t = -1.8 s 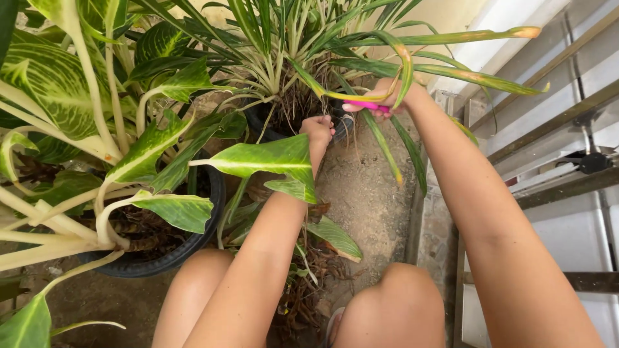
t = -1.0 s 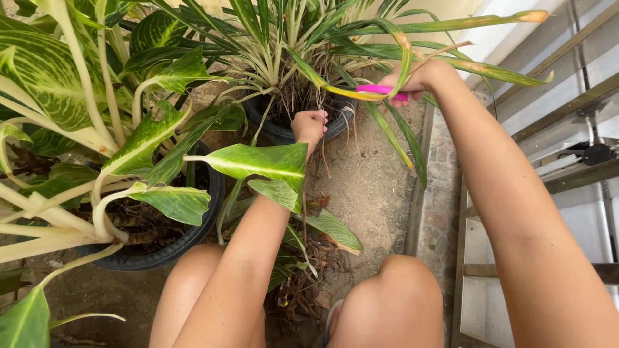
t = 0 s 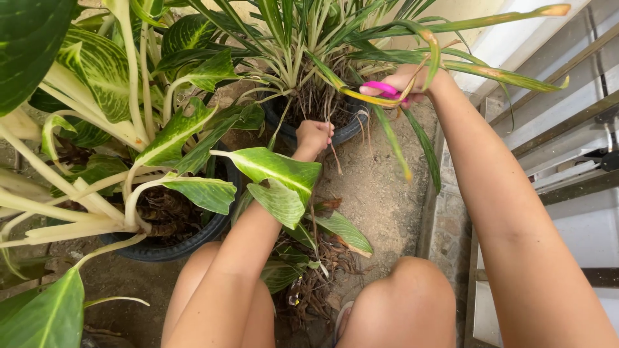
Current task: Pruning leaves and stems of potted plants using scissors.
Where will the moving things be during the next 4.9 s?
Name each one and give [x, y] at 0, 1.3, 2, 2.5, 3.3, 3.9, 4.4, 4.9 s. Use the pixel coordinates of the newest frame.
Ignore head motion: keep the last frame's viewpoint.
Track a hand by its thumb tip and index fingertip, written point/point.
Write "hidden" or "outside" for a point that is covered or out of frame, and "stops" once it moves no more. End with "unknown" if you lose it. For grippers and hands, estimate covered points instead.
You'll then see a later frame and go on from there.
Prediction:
pink-handled scissors: [381, 90] [384, 84] [377, 100] [377, 119] [375, 115] [354, 113] [356, 112] [368, 122]
left hand: [329, 125]/[333, 129] [328, 92]/[330, 92] [328, 108]/[332, 110] [329, 219]/[329, 220] [290, 94]/[289, 83] [296, 96]/[297, 101] [304, 113]/[304, 122] [315, 196]/[306, 197]
right hand: [361, 90]/[395, 100] [363, 85]/[396, 92] [372, 103]/[394, 107] [366, 129]/[395, 132] [362, 121]/[389, 128] [343, 121]/[379, 125] [341, 119]/[377, 121] [353, 134]/[390, 132]

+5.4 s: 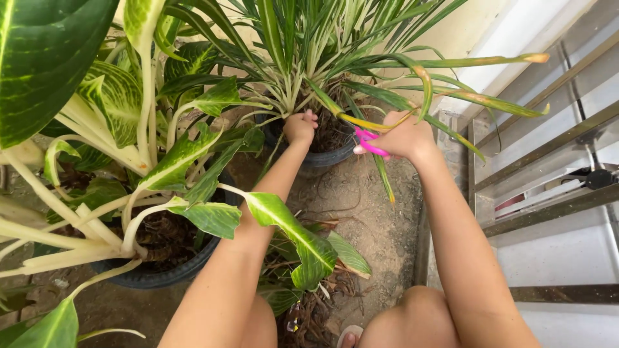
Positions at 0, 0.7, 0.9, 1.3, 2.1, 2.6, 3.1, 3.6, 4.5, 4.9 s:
pink-handled scissors: [368, 142] [357, 132] [357, 130] [354, 129] [377, 130] [380, 122] [397, 122] [398, 137] [397, 163] [415, 156]
left hand: [307, 110]/[313, 124] [306, 101]/[310, 107] [306, 113]/[310, 119] [323, 189]/[317, 190] [342, 78]/[345, 55] [349, 87]/[350, 75] [329, 109]/[332, 104] [334, 176]/[335, 174] [345, 173]/[341, 171] [352, 127]/[359, 120]
right hand: [356, 154]/[394, 155] [344, 142]/[384, 144] [342, 134]/[381, 135] [337, 134]/[378, 135] [365, 136]/[399, 139] [364, 130]/[400, 142] [384, 114]/[393, 116] [385, 144]/[409, 146] [384, 172]/[422, 173] [400, 155]/[434, 164]

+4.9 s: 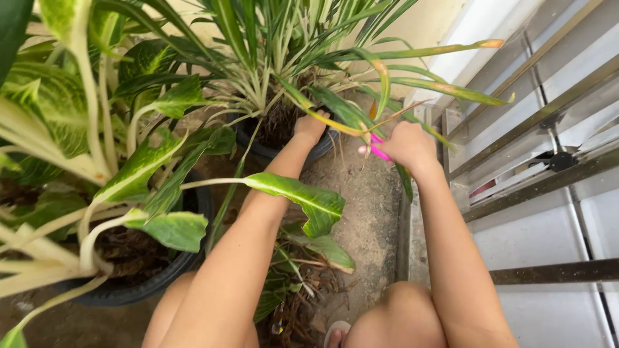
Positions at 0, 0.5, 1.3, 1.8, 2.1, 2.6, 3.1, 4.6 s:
pink-handled scissors: [377, 147] [383, 152] [370, 150] [385, 150] [385, 148] [385, 142] [391, 143] [359, 157]
left hand: [319, 124]/[325, 116] [313, 130]/[319, 129] [322, 157]/[317, 151] [345, 144]/[344, 139] [341, 146]/[347, 139] [323, 211]/[320, 210] [369, 131]/[372, 117] [292, 189]/[301, 184]
right hand: [363, 147]/[396, 153] [370, 153]/[399, 156] [361, 158]/[394, 156] [378, 149]/[407, 150] [379, 148]/[409, 149] [379, 143]/[407, 144] [383, 147]/[413, 152] [346, 161]/[383, 168]

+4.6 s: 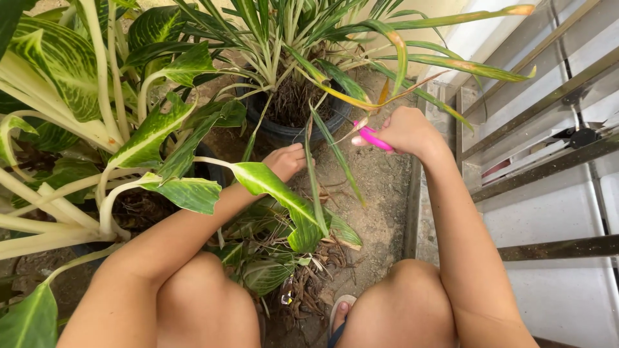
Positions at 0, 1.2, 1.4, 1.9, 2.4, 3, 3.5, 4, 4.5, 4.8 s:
pink-handled scissors: [370, 137] [365, 142] [351, 136] [363, 129] [394, 133] [396, 117] [382, 122] stops
left hand: [302, 168]/[311, 163] [267, 113]/[299, 122] [272, 102]/[290, 107] [322, 83]/[318, 79] [318, 83]/[326, 78] [319, 58]/[315, 70] [328, 117]/[328, 118] [327, 77]/[325, 77] [338, 113]/[339, 109] [320, 56]/[323, 43]
right hand: [358, 140]/[393, 149] [354, 152]/[392, 155] [341, 147]/[376, 151] [353, 133]/[386, 142] [380, 139]/[417, 147] [380, 119]/[423, 127] [366, 129]/[409, 125] [368, 129]/[410, 130] [371, 128]/[411, 131] [373, 125]/[409, 132]

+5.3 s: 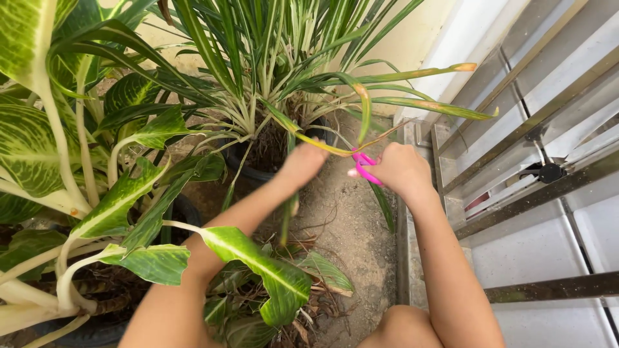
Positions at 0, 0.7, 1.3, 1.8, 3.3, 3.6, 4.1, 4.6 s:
pink-handled scissors: [365, 166] [369, 167] [371, 170] [381, 164] [364, 184] [306, 198] [337, 179] [338, 180]
left hand: [315, 157]/[318, 156] [328, 162]/[326, 162] [326, 149]/[327, 147] [324, 242]/[326, 242] [284, 185]/[284, 179] [257, 157]/[258, 155] [295, 162]/[288, 155] [289, 137]/[284, 138]
right hand: [351, 174]/[388, 176] [354, 179]/[395, 175] [356, 181]/[396, 180] [367, 175]/[410, 175] [349, 198]/[398, 193] [300, 214]/[337, 203] [323, 189]/[361, 180] [325, 186]/[361, 177]

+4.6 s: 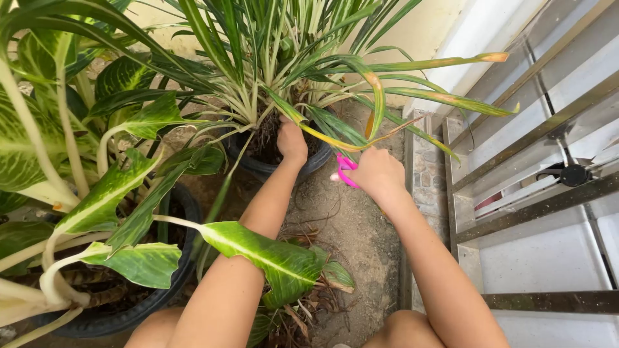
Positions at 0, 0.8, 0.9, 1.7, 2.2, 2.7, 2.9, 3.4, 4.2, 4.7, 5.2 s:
pink-handled scissors: [346, 170] [344, 166] [343, 164] [342, 169] [346, 166] [337, 169] [336, 172] [342, 170] [339, 168] [331, 188] [276, 150]
left hand: [294, 122]/[288, 123] [295, 234]/[292, 245] [297, 253]/[293, 265] [284, 132]/[282, 130] [293, 140]/[293, 139] [299, 219]/[301, 211] [287, 139]/[289, 134] [277, 137]/[276, 134] [287, 134]/[301, 104] [321, 149]/[325, 163] [293, 117]/[297, 115]
right hand: [332, 177]/[370, 167] [330, 179]/[371, 170] [330, 177]/[371, 170] [329, 186]/[371, 176] [334, 179]/[371, 175] [329, 184]/[367, 175] [326, 188]/[365, 182] [330, 187]/[368, 178] [331, 183]/[368, 177] [325, 201]/[347, 198] [298, 103]/[305, 99]

